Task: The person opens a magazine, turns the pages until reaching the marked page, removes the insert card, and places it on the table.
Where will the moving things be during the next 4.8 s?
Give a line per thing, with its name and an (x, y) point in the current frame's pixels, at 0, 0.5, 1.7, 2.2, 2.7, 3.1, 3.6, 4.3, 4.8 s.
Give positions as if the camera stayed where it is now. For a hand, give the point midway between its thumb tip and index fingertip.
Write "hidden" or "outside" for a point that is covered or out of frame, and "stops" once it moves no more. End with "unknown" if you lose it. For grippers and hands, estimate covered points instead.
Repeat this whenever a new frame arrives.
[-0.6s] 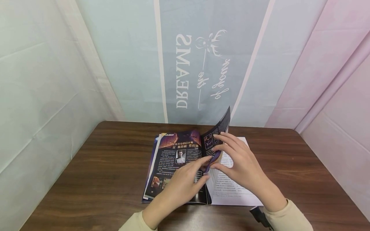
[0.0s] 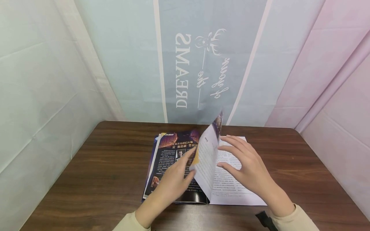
left hand: (198, 160) (177, 159) (159, 177) (157, 186) (157, 185) (156, 186) (157, 184) (176, 175) (197, 174)
right hand: (223, 157) (236, 163) (262, 186) (267, 192) (266, 194) (265, 192) (264, 185) (257, 167) (245, 159)

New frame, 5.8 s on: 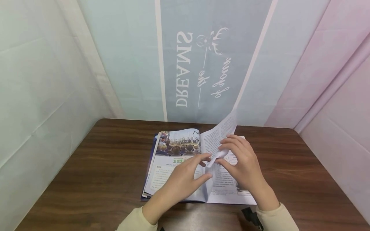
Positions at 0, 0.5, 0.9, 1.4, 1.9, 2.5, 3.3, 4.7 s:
left hand: (215, 166) (212, 163) (205, 160) (195, 155) (181, 155) (167, 162) (158, 179) (156, 186)
right hand: (221, 156) (217, 157) (218, 156) (223, 155) (235, 151) (245, 165) (257, 181) (261, 192)

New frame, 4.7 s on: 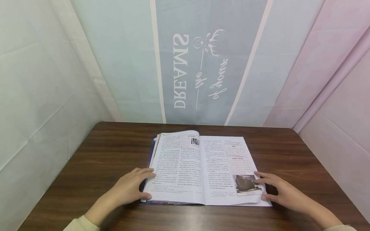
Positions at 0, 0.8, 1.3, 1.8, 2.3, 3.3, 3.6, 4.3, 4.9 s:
left hand: (155, 189) (161, 184) (176, 176) (202, 173) (213, 166) (178, 157) (167, 160) (156, 176) (154, 185)
right hand: (260, 193) (260, 179) (251, 170) (231, 162) (215, 160) (228, 164) (237, 169) (252, 183) (260, 193)

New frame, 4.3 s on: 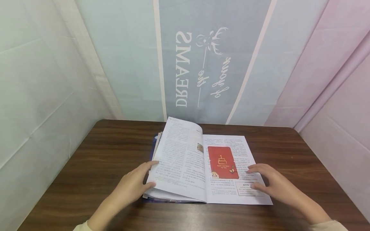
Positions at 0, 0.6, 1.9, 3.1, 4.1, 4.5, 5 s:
red card with gold cake design: (223, 162) (223, 162) (223, 162) (222, 162) (221, 163) (230, 156) (261, 158)
left hand: (158, 175) (156, 183) stops
right hand: (253, 182) (261, 191) (238, 151) (229, 152) (230, 151) (238, 141) (270, 142)

